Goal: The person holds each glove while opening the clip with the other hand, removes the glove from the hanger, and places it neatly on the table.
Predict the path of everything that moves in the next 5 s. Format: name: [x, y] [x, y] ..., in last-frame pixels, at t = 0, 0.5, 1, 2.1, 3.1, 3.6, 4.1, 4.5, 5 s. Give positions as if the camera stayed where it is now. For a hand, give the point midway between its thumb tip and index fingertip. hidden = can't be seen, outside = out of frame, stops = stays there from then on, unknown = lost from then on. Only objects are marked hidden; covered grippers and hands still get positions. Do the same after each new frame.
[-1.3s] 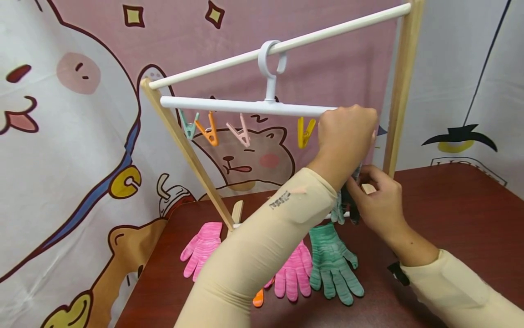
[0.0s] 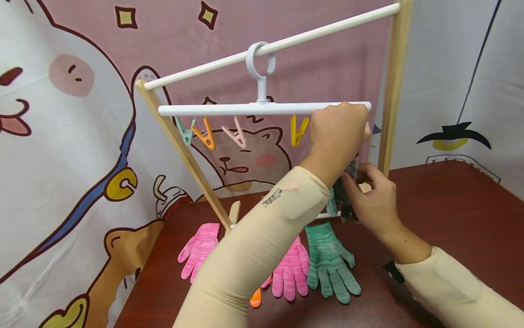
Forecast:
gray striped glove: [349, 187] [348, 187] [348, 187] [343, 187] [340, 188] [336, 189] [335, 189] [336, 202] [349, 218]
left hand: [363, 120] [361, 122] [360, 124] [342, 130] [229, 191] [205, 186] [213, 188] stops
right hand: [352, 174] [357, 174] [359, 179] [357, 178] [354, 177] [350, 179] [347, 179] [345, 182] [354, 196]

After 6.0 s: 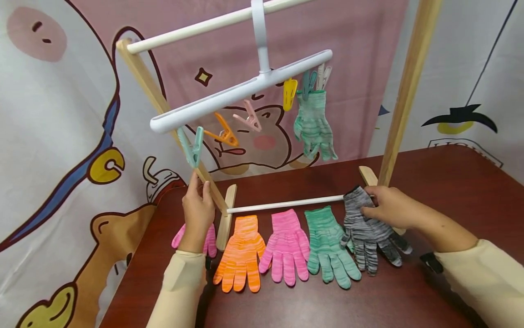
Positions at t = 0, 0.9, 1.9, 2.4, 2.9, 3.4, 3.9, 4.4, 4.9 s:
gray striped glove: [368, 228] [376, 235] [376, 235] [373, 240] stops
right hand: [366, 203] [376, 215] [378, 205] [374, 195] [371, 189] [362, 178] [343, 148] [327, 135] [325, 135]

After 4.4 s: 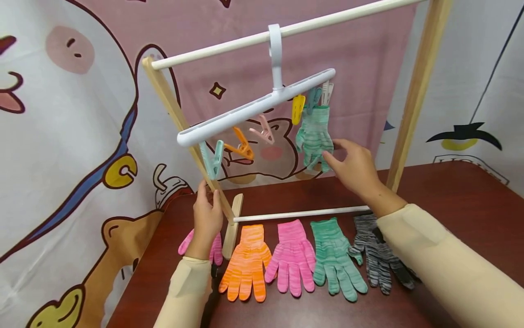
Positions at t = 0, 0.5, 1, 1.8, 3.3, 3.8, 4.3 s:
light green striped glove: [314, 138] [315, 140] [318, 147] [333, 157] [340, 161] stops
teal clothespin: [313, 99] [313, 99] [313, 99] [313, 99] [313, 99] [313, 99] [343, 115]
left hand: [219, 183] [219, 184] [219, 184] [220, 185] [311, 158] [342, 122] [339, 103]
right hand: [334, 147] [332, 147] [334, 157] [349, 171] [355, 174] stops

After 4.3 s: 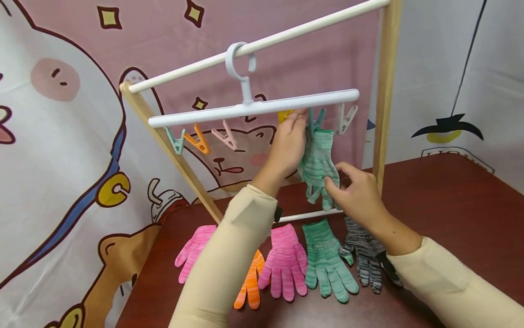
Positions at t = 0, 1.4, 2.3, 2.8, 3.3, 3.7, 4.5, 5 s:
light green striped glove: [318, 167] [320, 167] [319, 174] [318, 174] [317, 176] [317, 177] [314, 180] [313, 181]
teal clothespin: [314, 121] [316, 121] [312, 122] [312, 118] [289, 106] stops
left hand: [312, 109] [327, 108] [322, 106] [323, 103] [299, 119] [275, 153] [201, 192] [212, 196]
right hand: [334, 178] [334, 176] [337, 182] [337, 183] [335, 184] [334, 184] [331, 187] [329, 189]

